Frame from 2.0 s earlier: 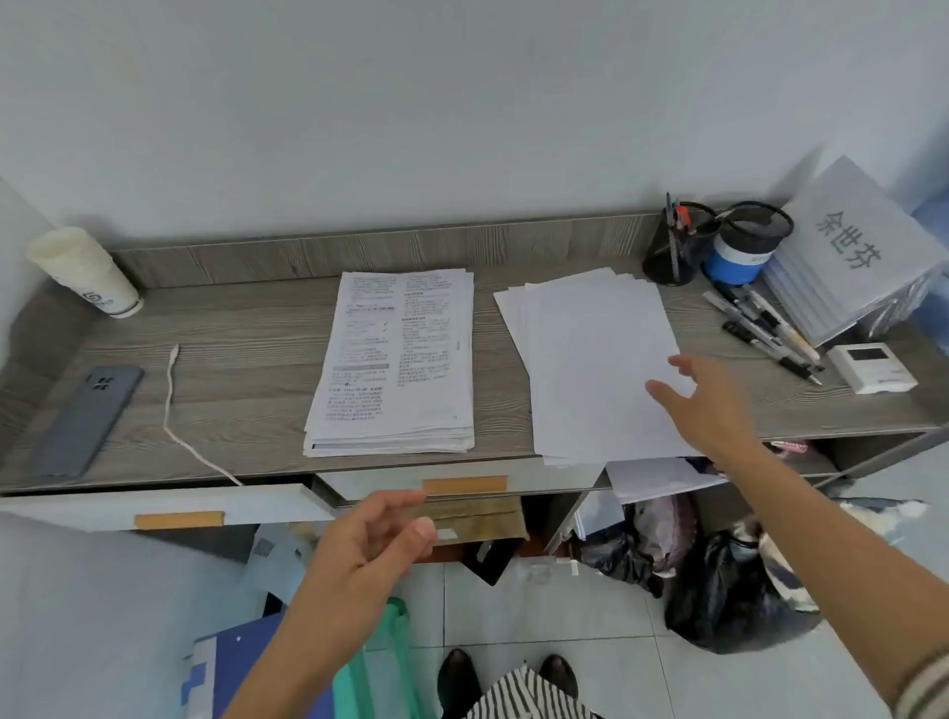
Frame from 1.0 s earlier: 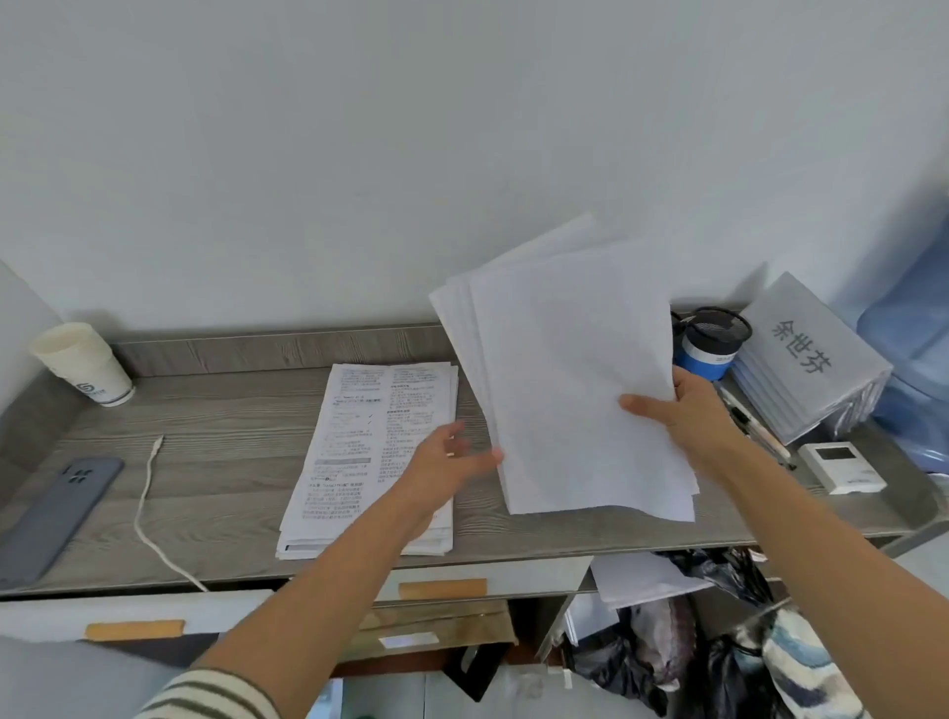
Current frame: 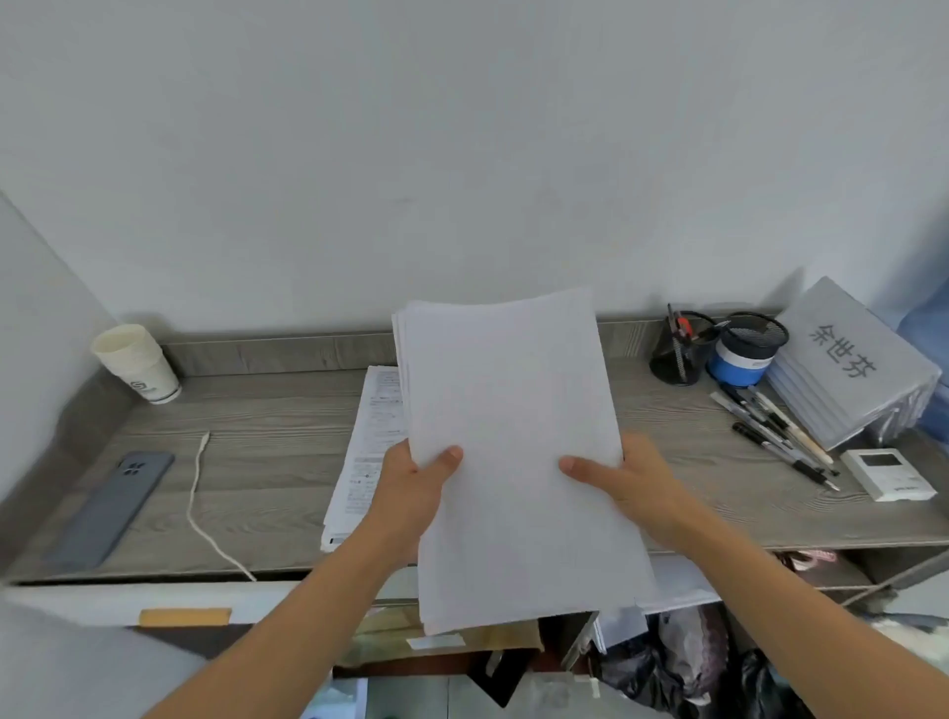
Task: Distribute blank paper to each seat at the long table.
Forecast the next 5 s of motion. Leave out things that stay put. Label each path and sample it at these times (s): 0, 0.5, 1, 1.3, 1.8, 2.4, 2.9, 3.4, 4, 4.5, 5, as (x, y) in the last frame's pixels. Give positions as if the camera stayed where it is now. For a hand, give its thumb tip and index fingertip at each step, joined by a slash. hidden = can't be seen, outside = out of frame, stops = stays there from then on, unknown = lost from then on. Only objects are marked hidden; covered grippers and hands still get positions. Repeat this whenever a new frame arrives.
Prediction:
stack of blank white paper: (515, 460) (376, 668) outside hidden hidden hidden hidden hidden hidden hidden hidden
left hand: (457, 444)/(458, 428) (294, 707)/(287, 686) outside unknown
right hand: (565, 466)/(559, 456) (500, 577)/(490, 575) outside outside unknown

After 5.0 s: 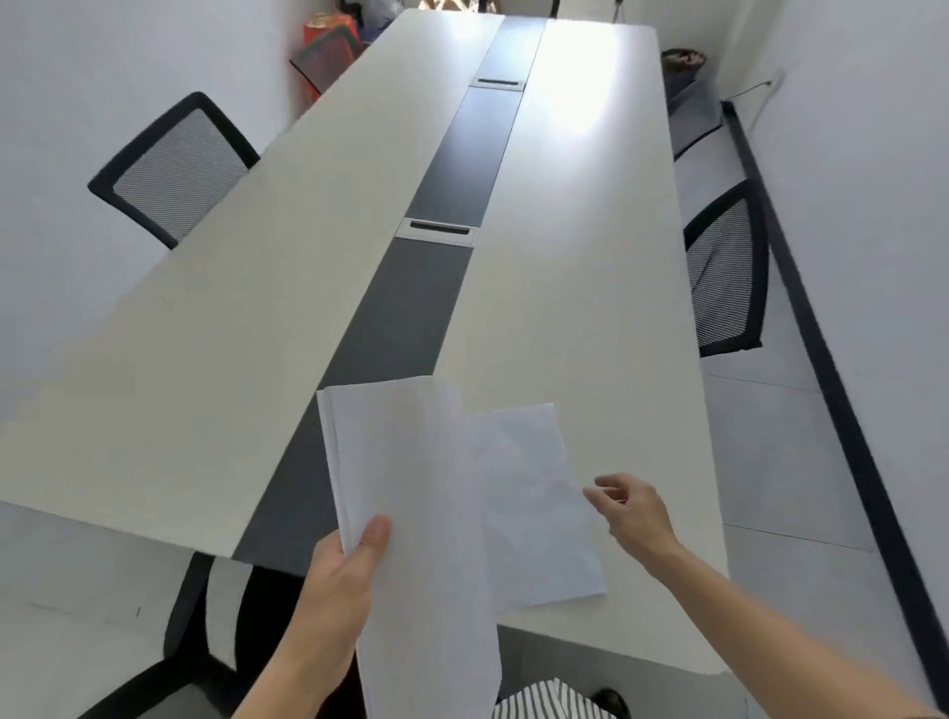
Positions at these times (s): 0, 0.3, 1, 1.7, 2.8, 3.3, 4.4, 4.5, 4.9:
stack of blank white paper: (415, 541) (623, 531) outside outside (772, 188) (720, 240) (754, 154) (773, 143) (850, 104)
blank white paper sheet: hidden hidden hidden outside (760, 217) (612, 240) (580, 277) stops
left hand: (388, 515)/(409, 516) (587, 494)/(602, 506) outside outside (752, 177)/(761, 179) (712, 247)/(704, 250) (728, 144)/(728, 153) (744, 130)/(743, 137) (827, 90)/(830, 92)
right hand: (587, 489)/(596, 485) (715, 512)/(673, 524) outside outside (817, 159)/(815, 178) (662, 192)/(668, 200) (768, 134)/(763, 146) (789, 129)/(787, 140) (876, 101)/(877, 108)

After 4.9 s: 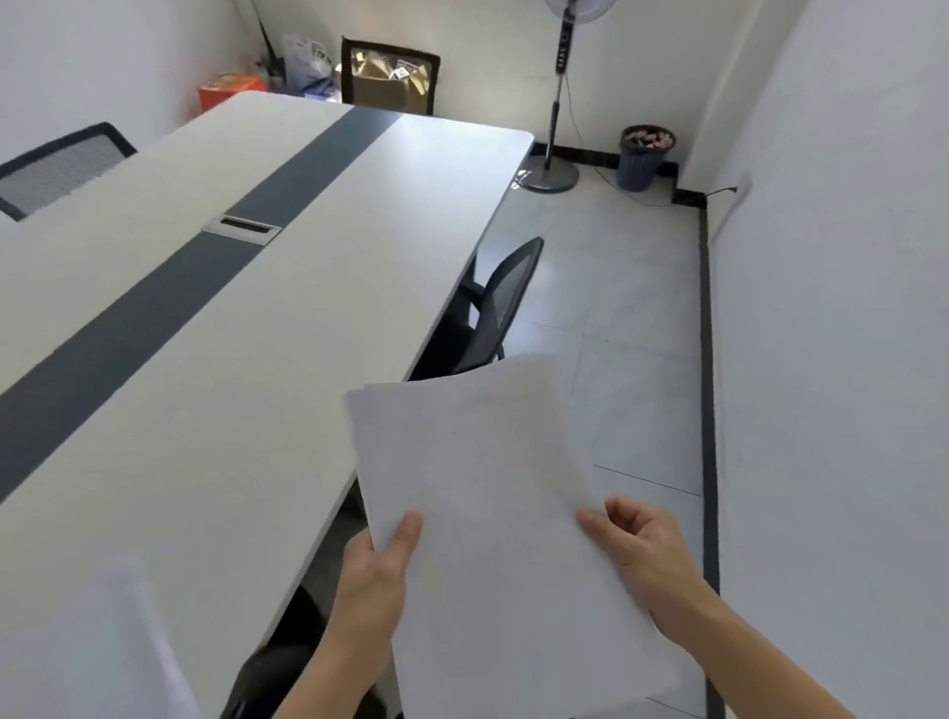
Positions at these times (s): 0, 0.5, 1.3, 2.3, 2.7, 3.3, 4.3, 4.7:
stack of blank white paper: (489, 541) (588, 360) (511, 181) (424, 253) (419, 241) (505, 142) (577, 55) (523, 24)
blank white paper sheet: (512, 534) (605, 374) (570, 215) (407, 237) (413, 258) (409, 274) stops
blank white paper sheet: hidden hidden hidden hidden hidden hidden (594, 38) (566, 26)
left hand: (419, 514)/(435, 513) (539, 333)/(554, 340) (523, 186)/(537, 190) (394, 258)/(384, 267) (385, 250)/(390, 249) (468, 133)/(473, 143) (556, 47)/(560, 58) (533, 25)/(538, 34)
right hand: (578, 515)/(577, 535) (669, 355)/(651, 366) (611, 195)/(605, 201) (442, 221)/(445, 218) (439, 234)/(447, 240) (528, 111)/(525, 127) (611, 43)/(608, 57) (590, 36)/(586, 37)

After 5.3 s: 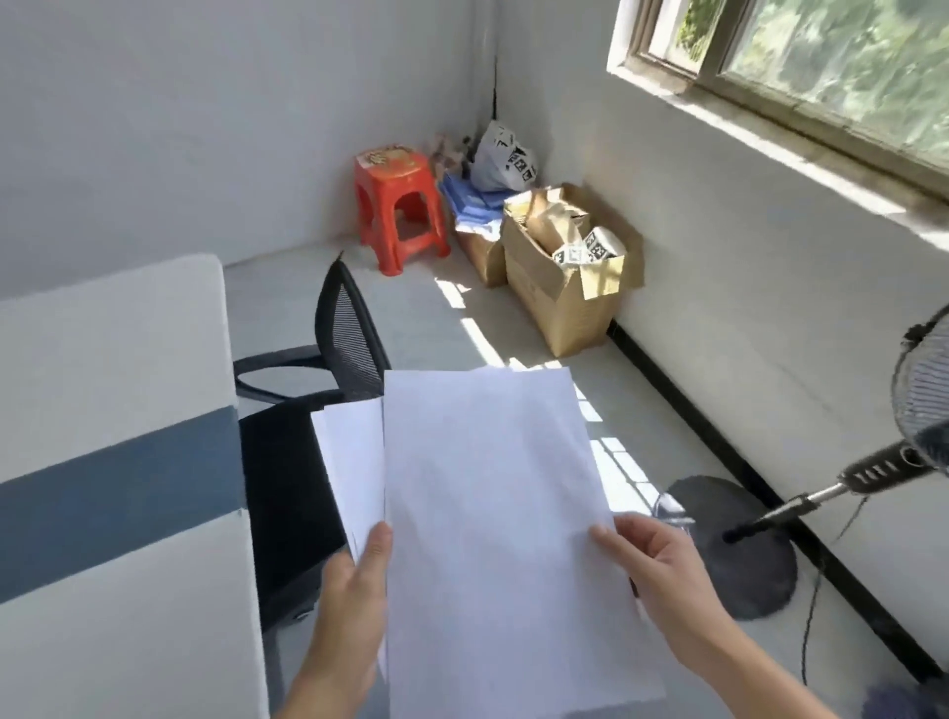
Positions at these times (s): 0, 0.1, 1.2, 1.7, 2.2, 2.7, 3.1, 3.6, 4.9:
stack of blank white paper: (356, 489) (337, 444) (321, 373) (257, 478) (244, 542) (252, 343) (348, 186) (270, 155) outside
blank white paper sheet: (507, 546) (480, 494) (344, 311) (192, 392) (165, 453) (137, 449) stops
blank white paper sheet: hidden hidden hidden hidden hidden hidden hidden (328, 161) (51, 141)
left hand: (394, 508)/(412, 524) (368, 459)/(390, 473) (271, 405)/(289, 394) (206, 540)/(207, 549) (198, 617)/(219, 592) (188, 360)/(212, 378) (309, 197)/(319, 198) (278, 151)/(293, 152) (31, 135)/(36, 137)
right hand: (591, 529)/(584, 544) (547, 472)/(543, 484) (356, 257)/(362, 265) (208, 327)/(214, 333) (202, 402)/(194, 401) (243, 280)/(246, 296) (356, 172)/(374, 168) (336, 135)/(342, 148) (59, 121)/(75, 125)

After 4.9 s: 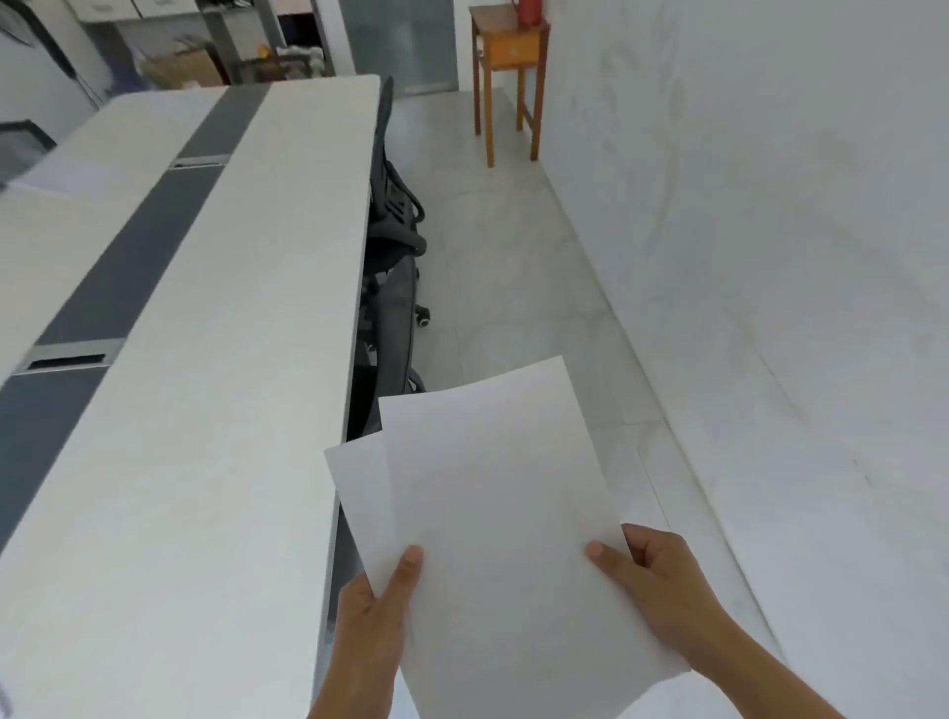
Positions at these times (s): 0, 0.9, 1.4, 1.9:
stack of blank white paper: (371, 511) (286, 314) hidden hidden
blank white paper sheet: (512, 541) (364, 296) (294, 322) (296, 329)
creased blank white paper sheet: hidden hidden (235, 370) (224, 310)
left hand: (422, 550)/(437, 552) (287, 304)/(307, 311) (220, 363)/(244, 366) (215, 292)/(238, 305)
right hand: (589, 546)/(599, 573) (407, 277)/(414, 281) (335, 300)/(330, 308) (332, 294)/(331, 296)

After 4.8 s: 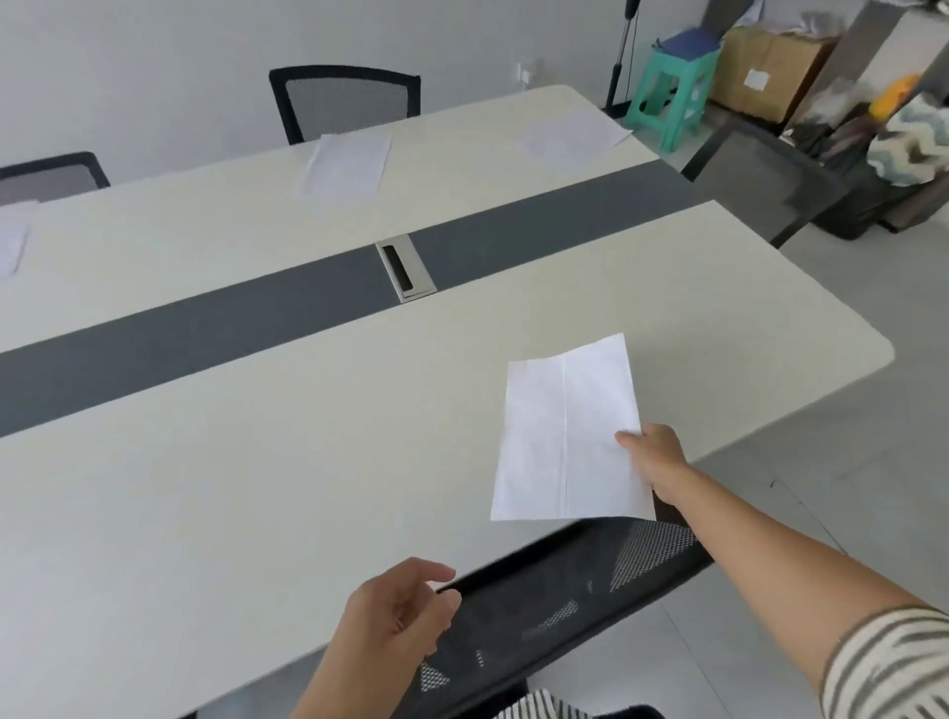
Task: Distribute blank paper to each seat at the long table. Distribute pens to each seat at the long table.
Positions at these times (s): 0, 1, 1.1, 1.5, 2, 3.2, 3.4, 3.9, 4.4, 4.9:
creased blank white paper sheet: (571, 437) (519, 412) (519, 412) (519, 412) hidden hidden hidden hidden hidden hidden
left hand: (449, 597)/(456, 589) (708, 489)/(721, 489) (787, 489)/(801, 492) outside outside outside outside outside outside outside
right hand: (620, 438)/(624, 452) (916, 565)/(913, 556) outside outside outside outside outside outside outside outside

